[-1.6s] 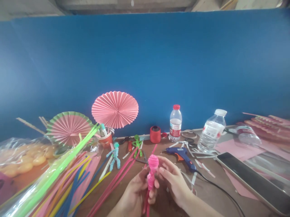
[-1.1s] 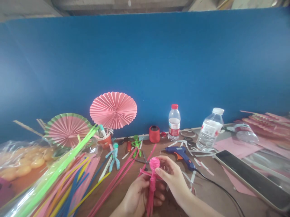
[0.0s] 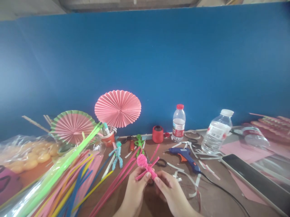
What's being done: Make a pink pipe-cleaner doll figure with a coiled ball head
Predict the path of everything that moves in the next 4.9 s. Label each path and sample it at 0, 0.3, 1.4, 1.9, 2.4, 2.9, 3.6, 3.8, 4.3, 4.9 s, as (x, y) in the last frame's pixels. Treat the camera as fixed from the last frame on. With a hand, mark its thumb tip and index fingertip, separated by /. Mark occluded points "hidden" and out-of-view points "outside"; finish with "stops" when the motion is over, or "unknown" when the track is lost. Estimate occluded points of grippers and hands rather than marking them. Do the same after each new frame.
pink pipe-cleaner doll: (149, 171) (149, 170) (151, 174) (151, 173) (121, 153) (113, 156) (126, 159) (133, 160) (138, 159) (138, 157)
short pink pipe cleaner: (155, 153) (155, 153) (155, 153) (155, 153) (155, 153) (146, 166) (137, 156) (136, 163) (140, 164) (133, 162)
left hand: (151, 172)/(152, 171) (150, 173)/(150, 174) (153, 177)/(155, 177) (157, 178)/(154, 175) (121, 153)/(122, 148) (113, 154)/(115, 152) (128, 160)/(128, 152) (136, 162)/(135, 156) (136, 164)/(138, 157) (134, 165)/(137, 155)
right hand: (155, 176)/(152, 182) (155, 176)/(152, 184) (156, 181)/(154, 183) (155, 182)/(159, 177) (157, 181)/(149, 181) (139, 168)/(135, 171) (153, 161)/(150, 159) (152, 163)/(145, 165) (153, 165)/(142, 163) (150, 169)/(141, 166)

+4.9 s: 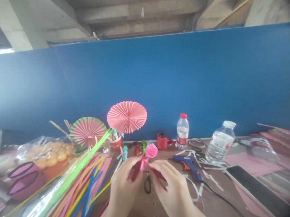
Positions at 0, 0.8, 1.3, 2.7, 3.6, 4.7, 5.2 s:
pink pipe-cleaner doll: (145, 162) (148, 163) (147, 163) (145, 166) (145, 165) (151, 185) (146, 168)
short pink pipe cleaner: (143, 165) (150, 171) (149, 173) (146, 168) (151, 168) hidden hidden
left hand: (142, 168)/(144, 159) (139, 171)/(144, 164) (140, 169)/(143, 161) (147, 164)/(151, 165) (144, 165)/(148, 164) (145, 187)/(149, 193) (144, 174)/(148, 173)
right hand: (156, 172)/(148, 169) (161, 173)/(155, 171) (157, 175)/(152, 172) (154, 172)/(146, 165) (151, 167)/(150, 171) (157, 177)/(155, 185) (150, 185)/(142, 180)

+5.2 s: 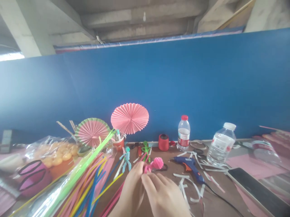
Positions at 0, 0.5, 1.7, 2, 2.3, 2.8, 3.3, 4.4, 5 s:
pink pipe-cleaner doll: (149, 167) (145, 161) (149, 165) (150, 165) (149, 165) (150, 166) (155, 184) (149, 165) (148, 164)
short pink pipe cleaner: hidden (143, 167) (155, 166) (155, 164) hidden hidden hidden (147, 171) (155, 162)
right hand: (152, 182)/(144, 177) (151, 181)/(142, 175) (157, 161)/(154, 163) (157, 163)/(152, 161) (155, 164)/(150, 162) (152, 165)/(151, 161) (157, 173)/(154, 174) (150, 185)/(148, 186) (159, 158)/(158, 160)

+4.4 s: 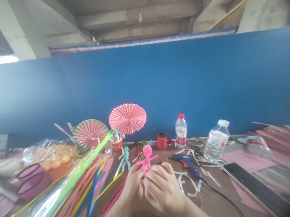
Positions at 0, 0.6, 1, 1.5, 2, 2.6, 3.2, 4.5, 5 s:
short pink pipe cleaner: (145, 169) (152, 160) (152, 160) hidden hidden hidden hidden hidden hidden
right hand: (148, 182)/(146, 184) (157, 157)/(155, 158) (155, 156)/(154, 159) (154, 163)/(150, 161) (150, 165)/(149, 163) (151, 162)/(153, 161) (150, 162)/(151, 161) (150, 164)/(151, 164) (150, 165)/(151, 165)

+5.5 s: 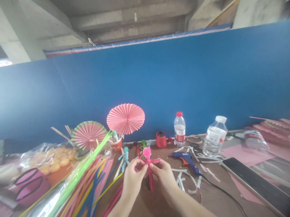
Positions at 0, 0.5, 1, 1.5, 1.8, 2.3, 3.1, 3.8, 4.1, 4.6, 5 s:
pink pipe-cleaner doll: (149, 165) (149, 165) (149, 162) (145, 167) (143, 168) (142, 169) (147, 163) (149, 163) stops
left hand: (146, 165)/(145, 166) (148, 165)/(146, 161) (146, 162)/(147, 161) (145, 165)/(143, 165) (143, 165)/(141, 167) (145, 174)/(142, 168) (146, 163)/(145, 162) (148, 163)/(146, 162) (148, 163)/(146, 164) (149, 163)/(145, 163) (150, 164)/(146, 164)
right hand: (150, 163)/(149, 164) (149, 164)/(149, 165) (150, 161)/(148, 160) (151, 169)/(147, 165) (151, 169)/(146, 164) (148, 172)/(144, 174) (153, 167)/(151, 168) stops

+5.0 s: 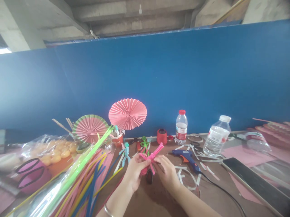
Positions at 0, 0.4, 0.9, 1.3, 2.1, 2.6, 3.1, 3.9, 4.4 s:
left hand: (151, 160)/(147, 160) (153, 162)/(148, 158) (152, 160)/(146, 156) (149, 158)/(145, 156) (150, 159)/(145, 155) (149, 158)/(145, 156) (150, 160)/(146, 157) (153, 164)/(152, 160) (152, 165)/(154, 161)

